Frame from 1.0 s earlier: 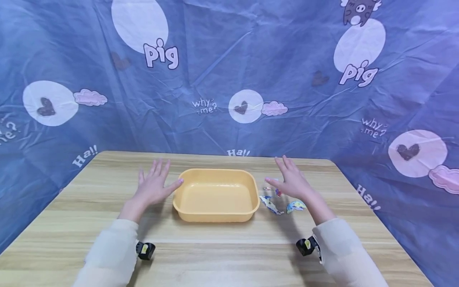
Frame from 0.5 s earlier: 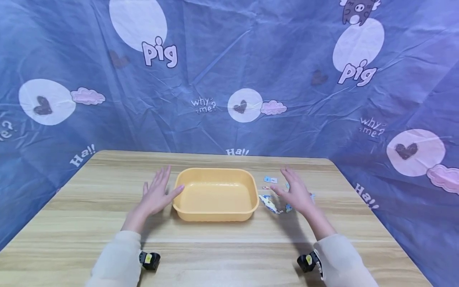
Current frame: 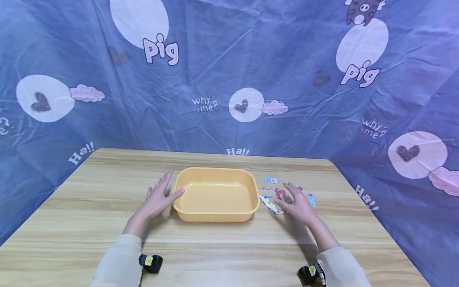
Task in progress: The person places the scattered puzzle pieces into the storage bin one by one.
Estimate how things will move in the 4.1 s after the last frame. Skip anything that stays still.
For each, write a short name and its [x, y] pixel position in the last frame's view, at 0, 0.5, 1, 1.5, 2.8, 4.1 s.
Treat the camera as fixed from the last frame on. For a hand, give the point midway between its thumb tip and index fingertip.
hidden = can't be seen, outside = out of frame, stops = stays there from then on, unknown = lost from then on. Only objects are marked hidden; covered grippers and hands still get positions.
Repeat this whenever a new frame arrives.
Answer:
blue and yellow puzzle piece: [294, 206] [294, 206] [294, 206] [294, 206] [295, 205] [295, 189]
right hand: [285, 193] [291, 201] [305, 206] [307, 208] [307, 208] [306, 193]

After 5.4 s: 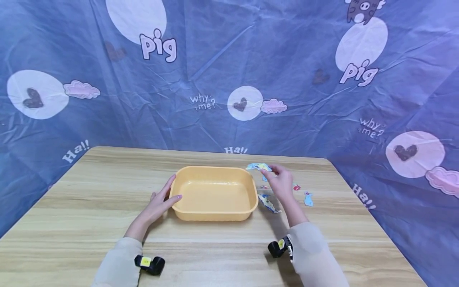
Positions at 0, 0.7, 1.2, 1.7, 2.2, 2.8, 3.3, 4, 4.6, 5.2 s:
blue and yellow puzzle piece: [259, 167] [234, 163] [220, 165] [208, 170] [201, 173] [197, 175] [195, 178] [195, 183] [195, 185] [192, 187]
right hand: [269, 169] [244, 164] [229, 168] [217, 173] [208, 176] [204, 177] [203, 181] [203, 184] [203, 188] [202, 189]

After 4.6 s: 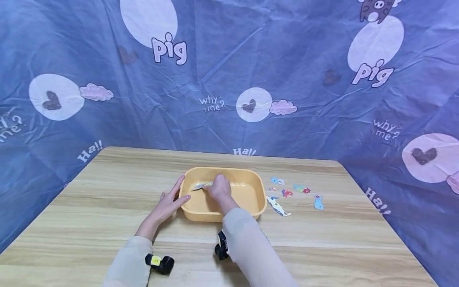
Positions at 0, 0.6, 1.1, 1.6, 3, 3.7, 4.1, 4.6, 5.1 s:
right hand: [212, 189] [210, 190] [213, 183] [219, 170] [278, 176] [292, 188] [292, 191] [292, 194] [292, 195]

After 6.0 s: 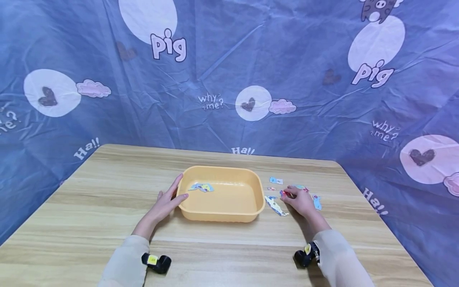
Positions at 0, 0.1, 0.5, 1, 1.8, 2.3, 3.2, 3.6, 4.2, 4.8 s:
red and purple puzzle piece: [285, 193] [285, 193] [285, 193] [284, 192] [280, 180] [270, 171] [240, 169] [231, 172] [225, 176] [224, 180]
right hand: [289, 195] [289, 195] [289, 195] [288, 194] [284, 182] [272, 172] [242, 171] [232, 175] [225, 180] [224, 184]

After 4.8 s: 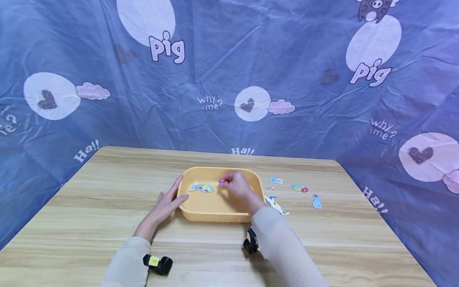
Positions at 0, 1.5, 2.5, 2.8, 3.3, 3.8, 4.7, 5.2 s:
right hand: [224, 185] [223, 190] [226, 181] [229, 179] [248, 175] [266, 174] [282, 177] [288, 177]

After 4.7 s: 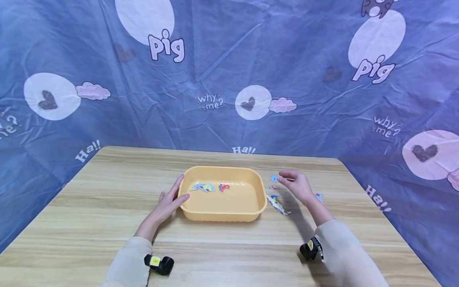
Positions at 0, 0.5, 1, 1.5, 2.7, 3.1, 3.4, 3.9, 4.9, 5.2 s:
light blue and white rectangular puzzle piece: [275, 179] [275, 179] [275, 179] [278, 179] [278, 180] [278, 179] [279, 177] [277, 175] [266, 171] [259, 172]
right hand: [284, 176] [289, 176] [289, 180] [289, 180] [287, 183] [288, 181] [289, 180] [286, 178] [276, 173] [270, 174]

